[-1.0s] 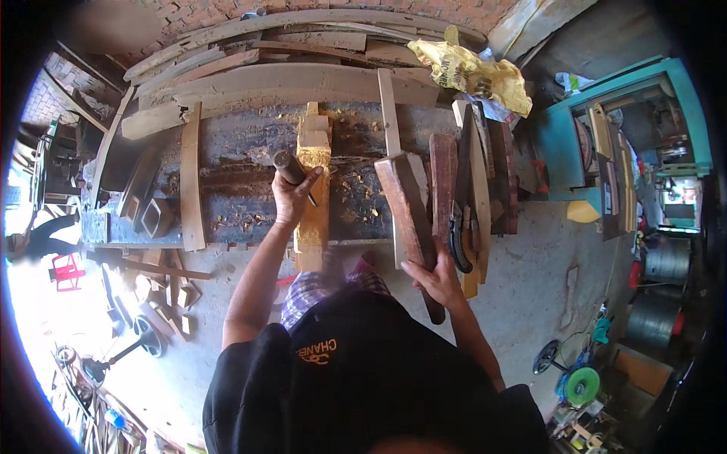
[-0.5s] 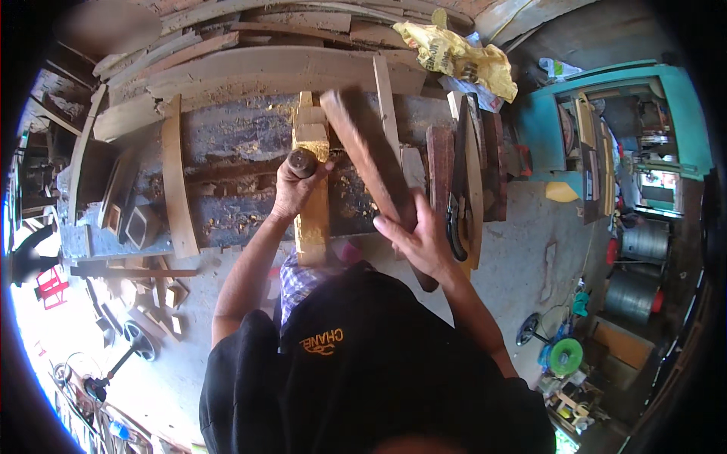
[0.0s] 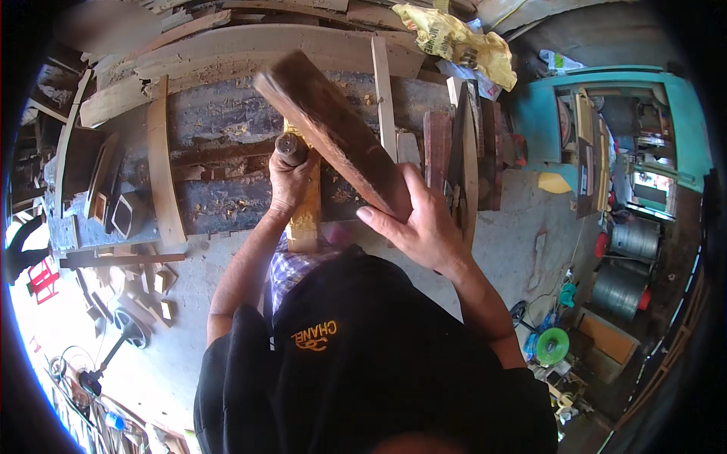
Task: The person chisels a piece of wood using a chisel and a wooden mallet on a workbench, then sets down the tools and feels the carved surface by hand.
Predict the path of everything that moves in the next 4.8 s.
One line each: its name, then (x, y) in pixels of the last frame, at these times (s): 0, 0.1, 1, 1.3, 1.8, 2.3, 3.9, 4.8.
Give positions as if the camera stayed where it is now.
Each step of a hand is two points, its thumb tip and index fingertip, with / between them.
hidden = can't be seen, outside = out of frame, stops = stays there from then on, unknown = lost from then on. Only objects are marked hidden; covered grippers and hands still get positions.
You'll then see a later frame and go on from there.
wood-handled chisel: (291, 150) (293, 150) (301, 137) (310, 143) (289, 159) (364, 201) (409, 202) (418, 183)
long brown wooden mallet: (344, 145) (337, 138) (348, 124) (353, 136) (414, 216) (466, 183) (463, 195) (463, 195)
left hand: (313, 154)/(310, 143) (319, 151)/(312, 143) (324, 138)/(314, 137) (335, 141)/(326, 134) (314, 151)/(303, 159) (370, 211)/(377, 205) (394, 215)/(398, 186) unknown
right hand: (361, 212)/(386, 179) (354, 214)/(381, 175) (358, 197)/(390, 156) (367, 200)/(396, 162) (400, 235)/(418, 216) (447, 197)/(464, 190) (389, 228)/(405, 225) (401, 230)/(410, 217)

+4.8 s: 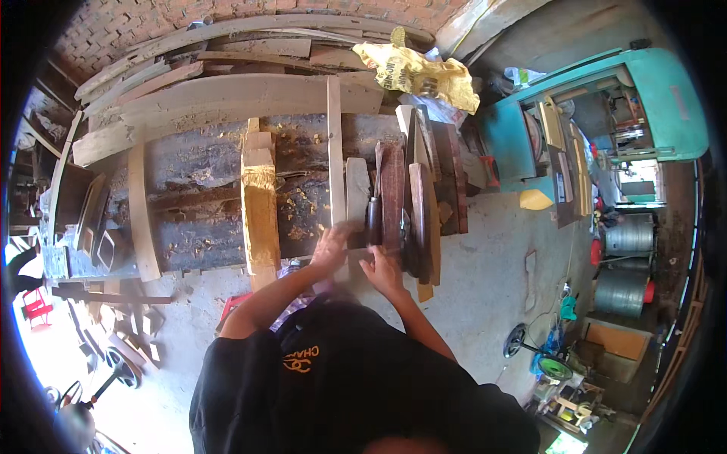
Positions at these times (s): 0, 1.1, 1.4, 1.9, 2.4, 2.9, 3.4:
right hand: (361, 263)/(369, 249) (382, 320)/(386, 309) (372, 304)/(376, 293) (367, 296)/(370, 288) (365, 291)/(366, 283) (355, 283)/(354, 274) (362, 301)/(359, 293)

